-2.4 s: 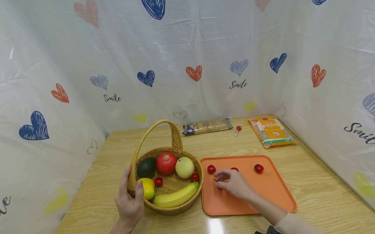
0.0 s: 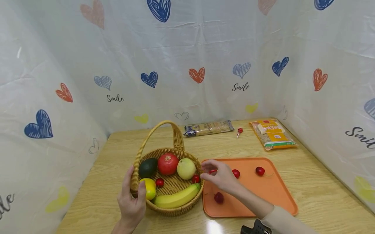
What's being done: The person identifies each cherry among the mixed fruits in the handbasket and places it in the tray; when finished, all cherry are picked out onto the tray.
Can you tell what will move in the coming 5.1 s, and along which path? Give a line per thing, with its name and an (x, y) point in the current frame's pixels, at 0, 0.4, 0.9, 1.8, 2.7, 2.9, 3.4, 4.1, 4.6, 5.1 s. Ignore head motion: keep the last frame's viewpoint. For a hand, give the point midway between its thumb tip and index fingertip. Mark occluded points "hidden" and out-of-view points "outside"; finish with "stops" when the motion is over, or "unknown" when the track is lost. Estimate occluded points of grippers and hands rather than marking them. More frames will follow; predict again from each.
dark red cherry: (159, 183) (159, 183) (159, 183) (159, 183) (159, 183) (159, 183) (159, 185) (162, 185) (163, 184) (173, 175)
right hand: (199, 172) (184, 171) (173, 175) (154, 184) (155, 187) (155, 187) (155, 190) (156, 186) (157, 186) (165, 180)

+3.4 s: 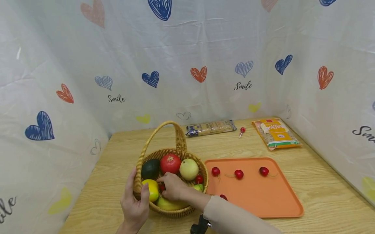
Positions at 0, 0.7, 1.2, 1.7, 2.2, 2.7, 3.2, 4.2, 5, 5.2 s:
dark red cherry: (162, 187) (165, 186) (166, 186) (176, 177) (189, 172) (207, 169) (224, 171) (242, 184) (245, 196) (244, 196)
right hand: (158, 191) (159, 188) (159, 187) (168, 181) (183, 171) (202, 168) (219, 171) (237, 182) (240, 194) (239, 194)

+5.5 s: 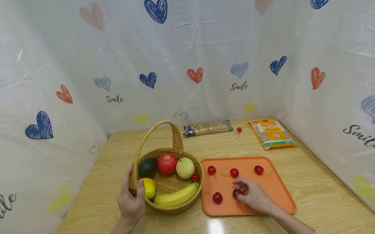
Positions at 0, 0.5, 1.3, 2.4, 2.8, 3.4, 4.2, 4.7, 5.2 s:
right hand: (234, 192) (234, 184) (212, 173) (189, 171) (185, 176) (186, 183) (185, 181) stops

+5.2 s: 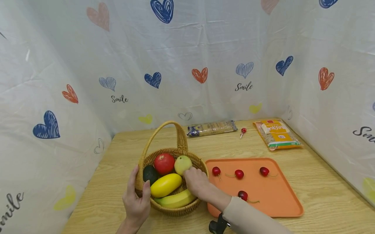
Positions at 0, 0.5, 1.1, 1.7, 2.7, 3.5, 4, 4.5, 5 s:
red cherry: hidden (186, 179) (193, 172) (210, 167) (248, 173) (267, 184) (272, 190) stops
right hand: (187, 182) (183, 183) (190, 173) (208, 167) (247, 174) (267, 185) (272, 190) stops

